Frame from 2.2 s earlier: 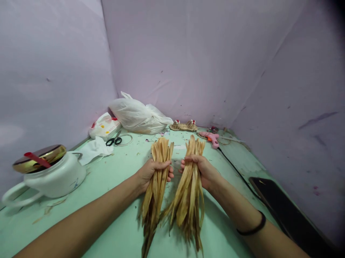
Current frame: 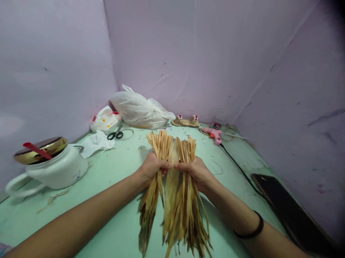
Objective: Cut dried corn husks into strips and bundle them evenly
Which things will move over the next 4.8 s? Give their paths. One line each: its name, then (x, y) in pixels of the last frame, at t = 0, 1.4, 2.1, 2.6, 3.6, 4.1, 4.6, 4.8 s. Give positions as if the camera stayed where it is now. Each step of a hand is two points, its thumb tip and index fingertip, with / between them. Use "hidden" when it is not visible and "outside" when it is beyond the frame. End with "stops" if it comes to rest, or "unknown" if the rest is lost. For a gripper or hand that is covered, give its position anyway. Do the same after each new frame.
thin bundle of dried corn husks: (156, 179) (150, 175) (156, 176) (160, 180) (159, 178) (162, 181) (156, 175) (156, 174)
thick bundle of corn husk strips: (187, 192) hidden (191, 184) (183, 193) (185, 191) (184, 192) (186, 191) (187, 189)
left hand: (173, 166)/(168, 165) (167, 161)/(166, 159) (168, 157)/(170, 155) (171, 158)/(177, 160) (170, 165)/(173, 153) (179, 168)/(180, 161) (168, 163)/(170, 153) (171, 164)/(171, 152)

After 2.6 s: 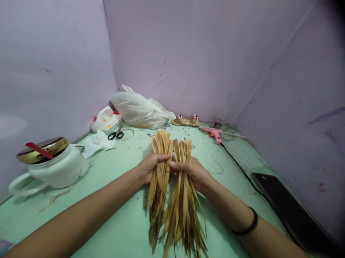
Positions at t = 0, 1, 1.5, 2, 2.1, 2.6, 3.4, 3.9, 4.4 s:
thin bundle of dried corn husks: (160, 179) (159, 177) (162, 181) (156, 174) (156, 173) (158, 173) (151, 171) (158, 176) (155, 169)
thick bundle of corn husk strips: (183, 192) (185, 190) (183, 191) (185, 190) (187, 189) (186, 189) (224, 168) (185, 188) (187, 186)
left hand: (171, 157)/(177, 160) (170, 165)/(173, 153) (178, 167)/(180, 160) (168, 163)/(170, 152) (170, 163)/(171, 152) (172, 163)/(172, 154) (160, 156)/(164, 151) (173, 166)/(174, 152) (170, 164)/(171, 155)
right hand: (170, 164)/(171, 161) (173, 164)/(174, 158) (171, 168)/(172, 160) (175, 164)/(176, 160) (176, 164)/(178, 160) (177, 167)/(175, 160) (210, 143)/(208, 137) (173, 167)/(172, 160) (182, 163)/(183, 160)

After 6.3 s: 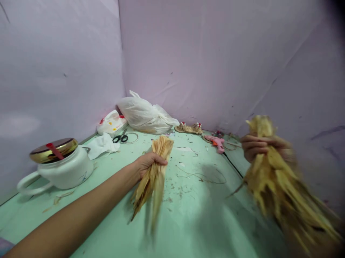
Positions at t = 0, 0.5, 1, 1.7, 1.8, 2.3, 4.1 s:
thin bundle of dried corn husks: (155, 174) (161, 181) (161, 181) (159, 177) (157, 175) (160, 179) (150, 168)
thick bundle of corn husk strips: (272, 176) (188, 196) (190, 196) (199, 181) (221, 170) (219, 178) (235, 165)
left hand: (165, 164)/(166, 162) (179, 168)/(181, 163) (178, 173)/(180, 162) (174, 172)/(176, 166) (171, 169)/(172, 164) (173, 169)/(173, 163) (162, 158)/(161, 153)
right hand: (255, 141)/(257, 137) (175, 173)/(175, 168) (176, 172)/(175, 164) (195, 160)/(197, 157) (214, 150)/(216, 146) (209, 152)/(213, 152) (231, 148)/(234, 144)

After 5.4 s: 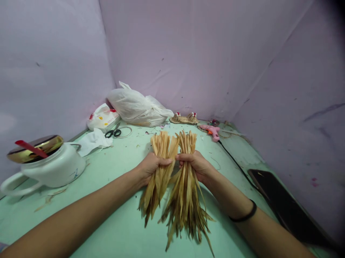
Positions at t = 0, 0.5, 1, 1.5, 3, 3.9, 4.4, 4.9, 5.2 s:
thin bundle of dried corn husks: (160, 173) (157, 170) (156, 172) (154, 166) hidden (156, 166) (151, 161) (155, 166) (155, 165)
thick bundle of corn husk strips: (186, 183) (186, 182) (185, 184) (185, 179) (192, 179) (190, 181) (254, 162) (187, 183) (186, 183)
left hand: (175, 162)/(176, 156) (170, 158)/(170, 151) (168, 158)/(176, 156) (163, 154)/(162, 148) unknown
right hand: (176, 158)/(182, 159) (175, 155)/(179, 156) (175, 158)/(177, 156) (176, 152)/(182, 154) (180, 156)/(179, 154) (183, 158)/(182, 153) (236, 131)/(234, 130) (176, 154)/(176, 153) (176, 159)/(174, 152)

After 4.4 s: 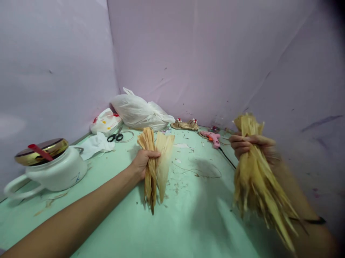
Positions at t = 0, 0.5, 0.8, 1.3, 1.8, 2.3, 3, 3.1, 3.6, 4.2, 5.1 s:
thin bundle of dried corn husks: (153, 166) (156, 171) (157, 171) (157, 172) (158, 171) (155, 169) (159, 175) (159, 175) (155, 171) (157, 178) (149, 168)
thick bundle of corn husk strips: (254, 171) (188, 190) (188, 190) (188, 190) (191, 184) (207, 177) (185, 193) (185, 191) (231, 168) (184, 190) (242, 159)
left hand: (161, 157)/(160, 152) (171, 162)/(168, 153) (172, 162)/(169, 156) (172, 163)/(169, 157) (173, 162)/(167, 157) (169, 161)/(166, 155) (179, 169)/(174, 159) (178, 168)/(173, 162) (167, 161)/(166, 159) (176, 170)/(174, 158) (163, 158)/(161, 156)
right hand: (236, 139)/(234, 138) (178, 160)/(177, 159) (177, 165)/(176, 158) (178, 166)/(176, 157) (187, 160)/(189, 157) (201, 151)/(202, 150) (175, 169)/(173, 160) (176, 167)/(175, 161) (220, 142)/(220, 135) (173, 167)/(174, 158) (233, 138)/(230, 132)

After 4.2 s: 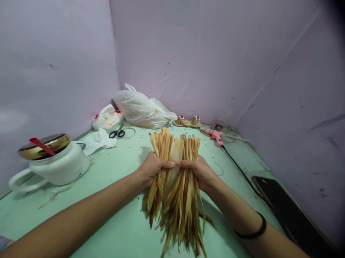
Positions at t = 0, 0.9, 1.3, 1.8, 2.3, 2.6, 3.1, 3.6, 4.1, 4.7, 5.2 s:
thin bundle of dried corn husks: (158, 174) (151, 164) (162, 175) (162, 175) (163, 175) (162, 174) (158, 175) (158, 170) (158, 170) (162, 175) (160, 172)
thick bundle of corn husk strips: (187, 186) (247, 156) (186, 185) (194, 183) (187, 186) (187, 187) (189, 186) (189, 185) (190, 185) (186, 188) (190, 185)
left hand: (178, 166)/(177, 155) (165, 155)/(163, 153) (181, 169)/(179, 162) (177, 165)/(177, 162) (177, 164)/(180, 159) (175, 160)/(179, 156) (175, 163)/(174, 160) (174, 161)/(171, 158) (173, 160)/(174, 155) (181, 164)/(179, 155) (174, 162)/(171, 153)
right hand: (176, 164)/(176, 154) (238, 135)/(235, 129) (177, 159)/(174, 157) (185, 159)/(185, 156) (178, 160)/(178, 158) (177, 161)/(176, 156) (181, 163)/(181, 159) (178, 158)/(182, 159) (180, 159)/(183, 159) (176, 165)/(176, 158) (178, 159)/(180, 156)

